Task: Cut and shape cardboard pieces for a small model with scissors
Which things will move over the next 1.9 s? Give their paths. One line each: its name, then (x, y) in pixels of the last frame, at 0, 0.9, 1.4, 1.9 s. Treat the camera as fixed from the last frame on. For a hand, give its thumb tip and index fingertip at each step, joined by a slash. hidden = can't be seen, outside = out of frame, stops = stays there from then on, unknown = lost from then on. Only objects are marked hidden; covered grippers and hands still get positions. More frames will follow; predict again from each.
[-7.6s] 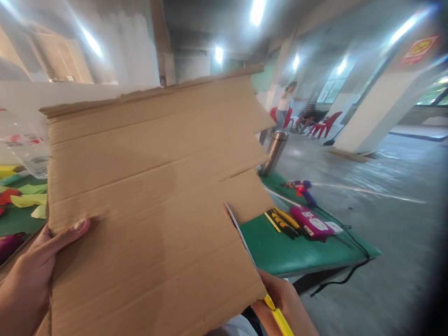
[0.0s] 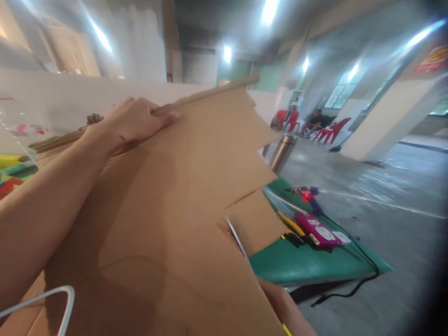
large notched cardboard sheet: (165, 215) (154, 217) stops
left hand: (180, 114)/(159, 126) (178, 120)/(160, 128) stops

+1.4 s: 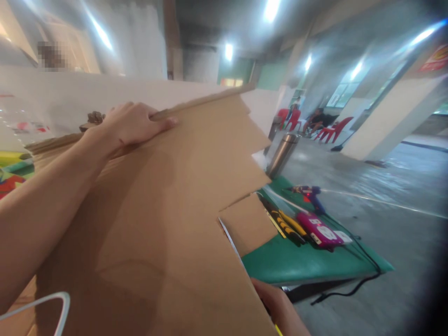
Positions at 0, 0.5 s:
right hand: (234, 301)/(231, 311) (232, 310)/(237, 323)

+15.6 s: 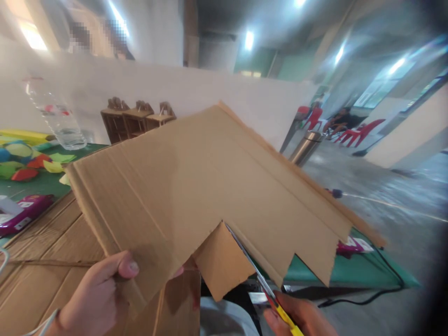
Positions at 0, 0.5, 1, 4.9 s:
large notched cardboard sheet: (199, 182) (199, 183) (192, 181) (225, 221)
scissors with yellow and red handles: hidden hidden (262, 271) (283, 236)
small square cardboard piece: (223, 261) (225, 267) (214, 240) (145, 210)
left hand: (140, 275)/(165, 246) (136, 280)/(159, 273) (145, 249)/(164, 226) (151, 218)/(151, 198)

